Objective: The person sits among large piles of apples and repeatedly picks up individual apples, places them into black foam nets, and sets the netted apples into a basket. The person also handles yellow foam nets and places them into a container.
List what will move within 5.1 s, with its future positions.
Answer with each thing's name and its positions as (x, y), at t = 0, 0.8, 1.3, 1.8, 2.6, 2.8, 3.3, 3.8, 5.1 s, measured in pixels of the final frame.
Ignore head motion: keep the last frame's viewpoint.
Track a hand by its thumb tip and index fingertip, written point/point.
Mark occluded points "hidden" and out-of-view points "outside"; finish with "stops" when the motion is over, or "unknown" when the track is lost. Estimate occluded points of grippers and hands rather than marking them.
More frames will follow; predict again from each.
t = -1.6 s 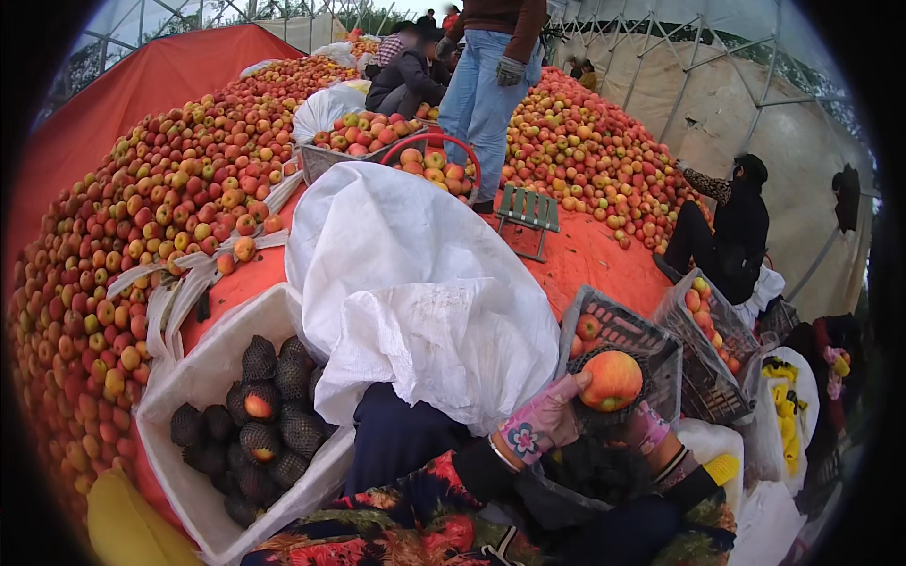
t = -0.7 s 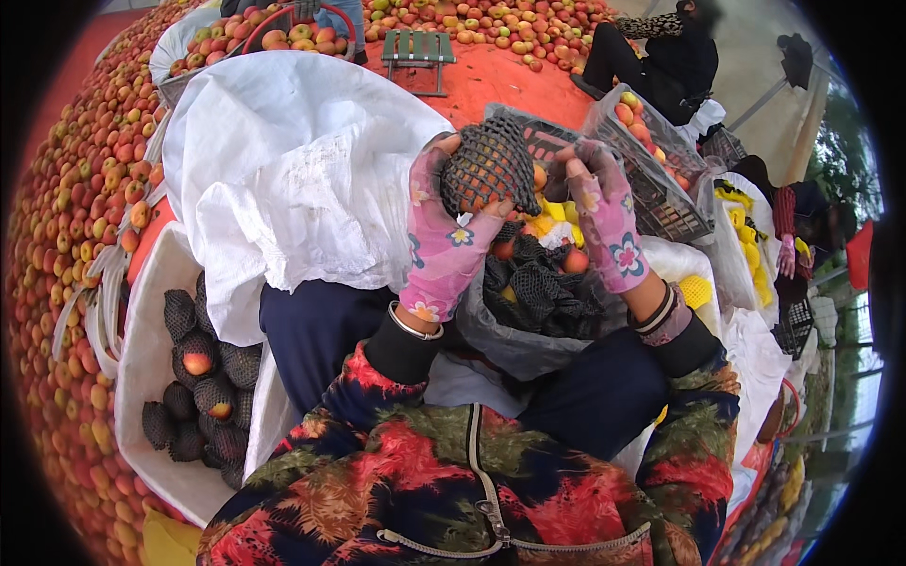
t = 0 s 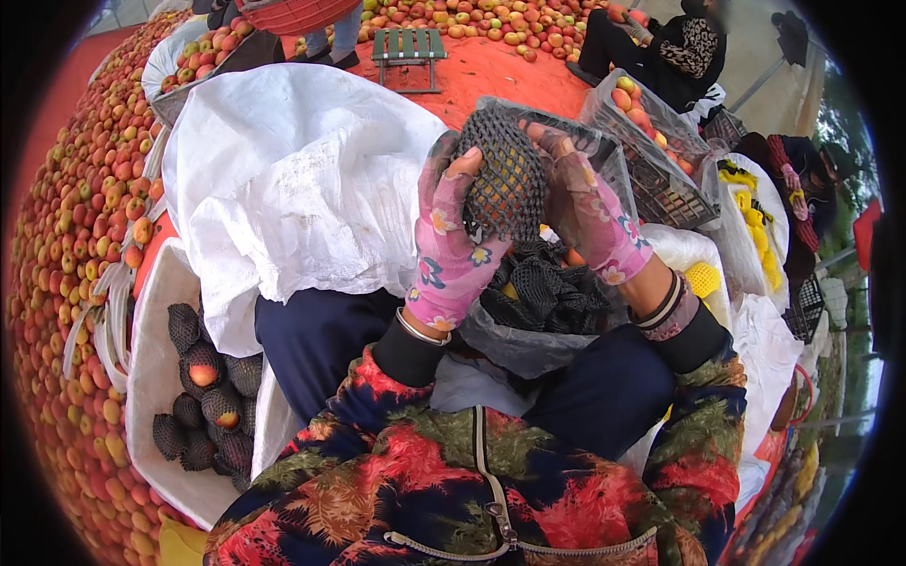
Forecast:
red-yellow apple: (503, 178) (330, 257) (181, 394) hidden hidden hidden hidden hidden hidden
black foam net: (503, 175) (336, 261) (182, 391) hidden hidden hidden hidden hidden hidden
black foam net: hidden hidden (544, 282) (584, 190) (539, 186) (530, 195) (523, 191) (543, 191) (482, 206)
left hand: (504, 214)/(468, 149) (294, 285)/(306, 227) (174, 391)/(177, 394) (519, 186)/(510, 137) (517, 173)/(519, 172) (519, 177)/(517, 169) (518, 195)/(505, 177) (538, 214)/(539, 178) (470, 205)/(469, 186)
right hand: (556, 146)/(519, 146) (532, 218)/(515, 137) (572, 268)/(567, 258) (612, 201)/(593, 182) (529, 205)/(539, 183) (539, 193)/(535, 177) (545, 199)/(539, 187) (559, 182)/(551, 164) (517, 195)/(523, 189)

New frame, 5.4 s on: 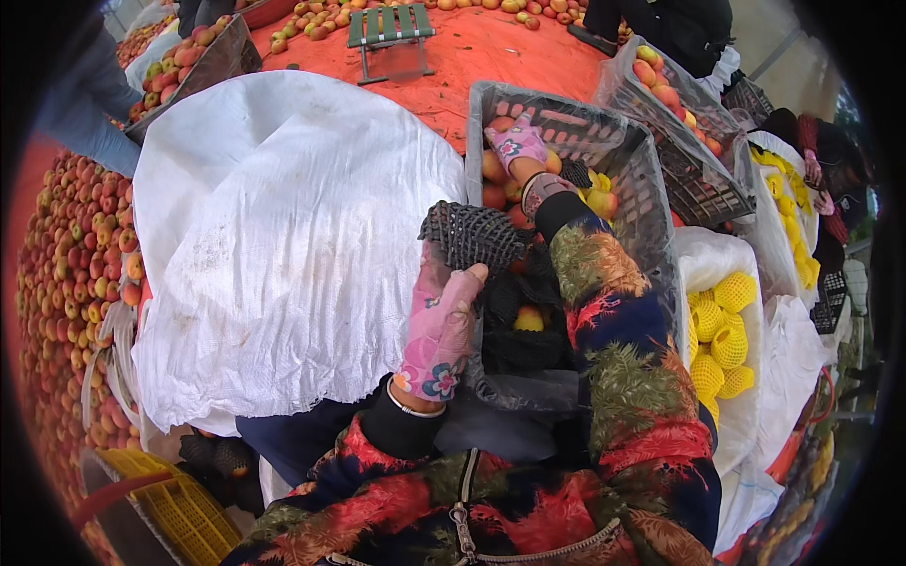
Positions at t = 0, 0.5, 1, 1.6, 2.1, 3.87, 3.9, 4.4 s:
red apple: (501, 132) (514, 199) (479, 285) (461, 287) (489, 274) (220, 404) (223, 399) hidden
black foam net: (471, 235) (463, 241) (531, 247) (482, 268) (492, 257) (221, 405) (223, 399) hidden
left hand: (478, 272)/(457, 232) (451, 254)/(468, 212) (405, 264)/(483, 231) (504, 279)/(469, 212) (491, 303)/(443, 212) (231, 419)/(194, 404) (233, 418)/(200, 402) (226, 463)/(213, 430)
right hand: (494, 132)/(528, 121) (518, 227)/(531, 140) (549, 244)/(504, 231) (545, 310)/(546, 258) (523, 247)/(500, 214) (624, 196)/(612, 181) (618, 210)/(607, 199) (587, 257)/(586, 248)

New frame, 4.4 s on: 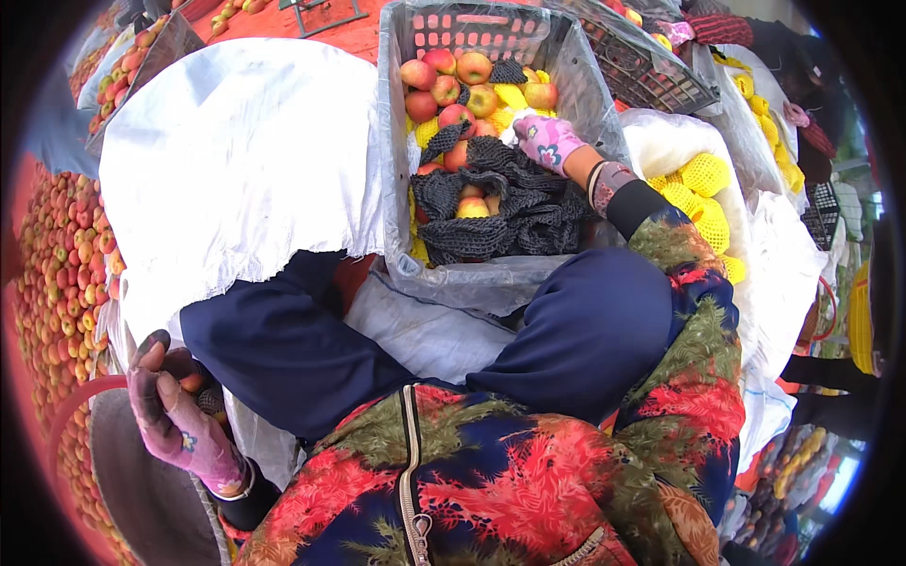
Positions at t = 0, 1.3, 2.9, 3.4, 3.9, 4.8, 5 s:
red and yellow-green apple: (539, 95) (539, 95) (539, 95) (539, 95) (539, 95) (530, 82) (504, 87)
black foam net: hidden (425, 106) (440, 158) (427, 151) (449, 170) (325, 86) (342, 79)
left hand: (165, 366)/(154, 336) (412, 115)/(417, 93) (410, 148)/(402, 137) (426, 155)/(413, 137) (463, 192)/(463, 211) (300, 117)/(315, 101) (400, 118)/(367, 68)
right hand: (526, 139)/(524, 131) (458, 110)/(442, 71) (430, 131)/(420, 109) (461, 122)/(464, 113) (458, 175)/(460, 155) (531, 96)/(533, 73) (511, 59)/(508, 64)

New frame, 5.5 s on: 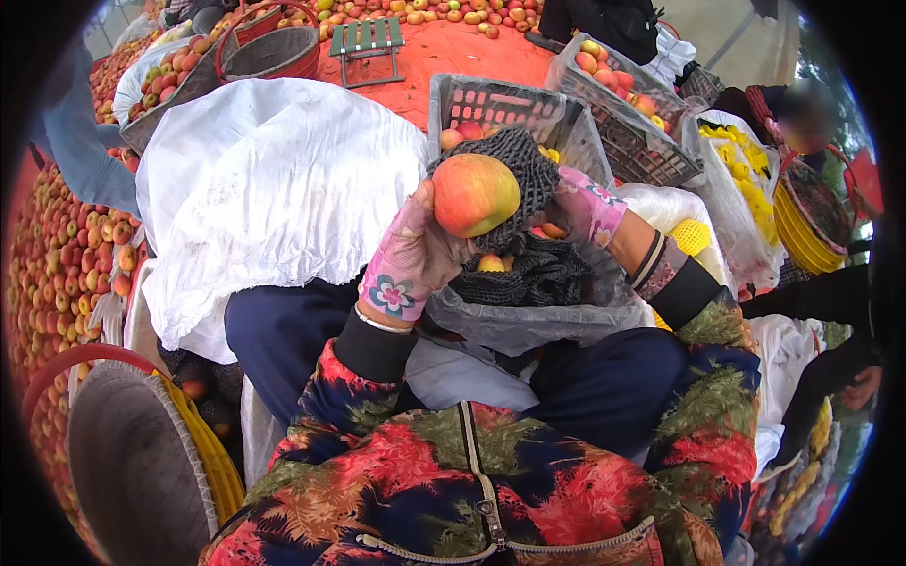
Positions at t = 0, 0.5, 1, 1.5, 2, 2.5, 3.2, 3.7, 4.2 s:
red and yellow-green apple: (474, 195) (484, 214) (441, 192) (460, 200) (242, 268) (218, 359) hidden hidden hidden
black foam net: (517, 177) (510, 187) (445, 187) (459, 198) (238, 266) (218, 356) hidden hidden hidden
black foam net: hidden hidden hidden hidden hidden (504, 234) (503, 228) (534, 216) (499, 198)
left hand: (415, 183)/(468, 167) (455, 199)/(472, 167) (466, 212)/(404, 166) (434, 200)/(441, 162) (204, 290)/(202, 251) (219, 365)/(194, 356) (494, 158)/(501, 150) (514, 194)/(517, 190) (490, 190)/(493, 188)
right hand: (528, 156)/(508, 162) (528, 162)/(515, 130) (519, 150)/(508, 140) (475, 218)/(467, 139) (507, 209)/(491, 182) (537, 173)/(530, 157) (513, 238)/(514, 227) (545, 203)/(537, 203) (497, 199)/(498, 186)

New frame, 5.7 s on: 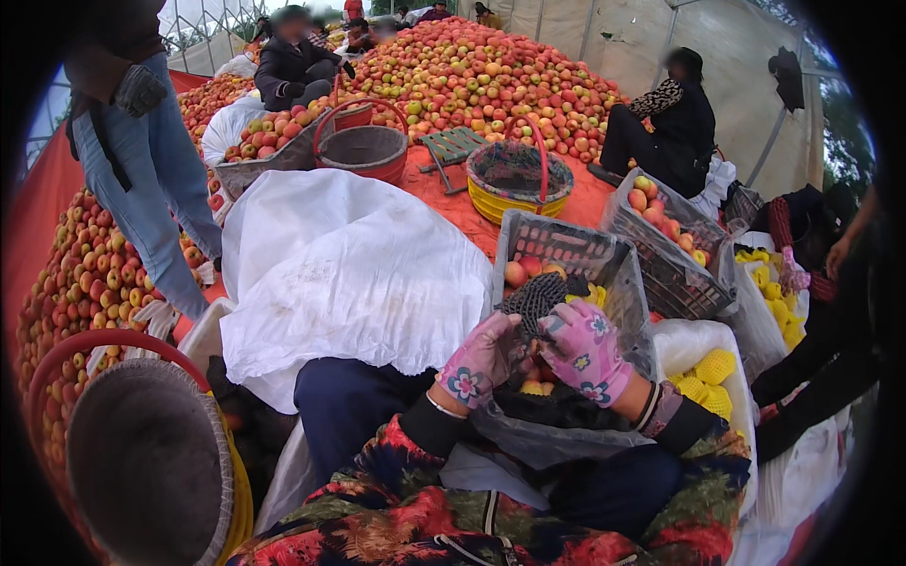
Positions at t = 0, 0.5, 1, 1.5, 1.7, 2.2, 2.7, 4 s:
red-orange apple: hidden hidden (579, 372) (574, 330) (557, 338) (543, 335) (538, 335) (522, 326)
black foam net: (534, 304) (484, 300) (491, 311) (502, 297) (526, 312) (556, 346) (535, 308) (525, 323)
left hand: (512, 317)/(533, 314) (468, 296)/(487, 285) (493, 314)/(493, 294) (532, 333)/(512, 300) (563, 359)/(546, 308) (506, 328)/(550, 312) (537, 345)/(538, 302) (519, 347)/(502, 295)
right hand: (547, 347)/(544, 325) (565, 345)/(566, 335) (581, 372)/(585, 355) (587, 310)/(571, 314) (579, 308)/(548, 318) (565, 318)/(529, 319) (567, 319)/(569, 286) (577, 283)/(577, 274)

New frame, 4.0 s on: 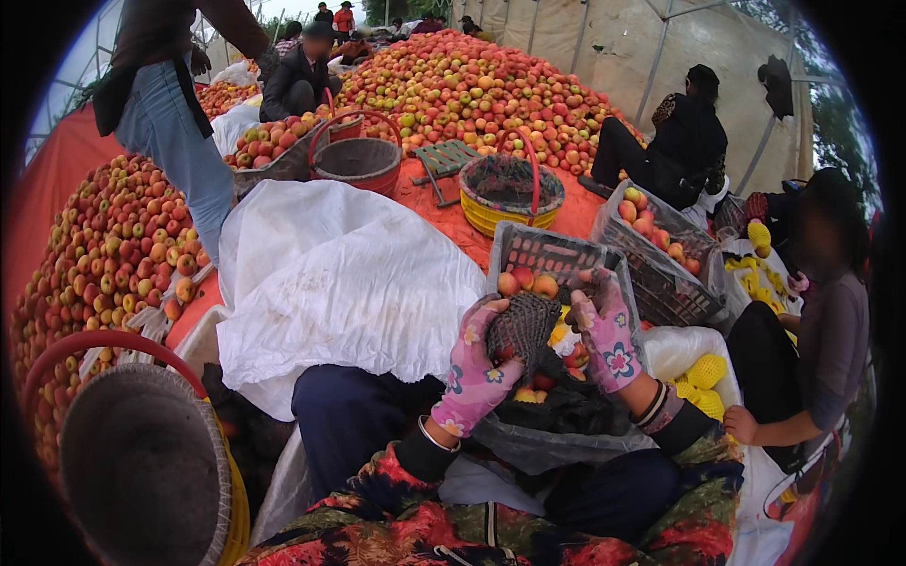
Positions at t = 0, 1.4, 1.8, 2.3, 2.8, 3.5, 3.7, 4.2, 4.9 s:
black foam net: (522, 331) (230, 367) hidden hidden hidden hidden hidden hidden hidden
black foam net: hidden (542, 371) (542, 356) (532, 336) (526, 338) (521, 359) (530, 354) (510, 341) (444, 328)
left hand: (516, 355)/(500, 304) (240, 377)/(232, 370) (451, 329)/(445, 275) (526, 331)/(528, 336) (520, 361)/(521, 328) (518, 365)/(523, 321) (538, 388)/(558, 355) (490, 349)/(498, 349) (425, 334)/(429, 336)
right hand: (574, 292)/(572, 282) (559, 315)/(548, 293) (552, 367)/(555, 354) (548, 354)/(539, 332) (528, 355)/(525, 340) (532, 360)/(521, 349) (561, 340)/(558, 328) (526, 376)/(530, 368) (516, 341)/(526, 320)

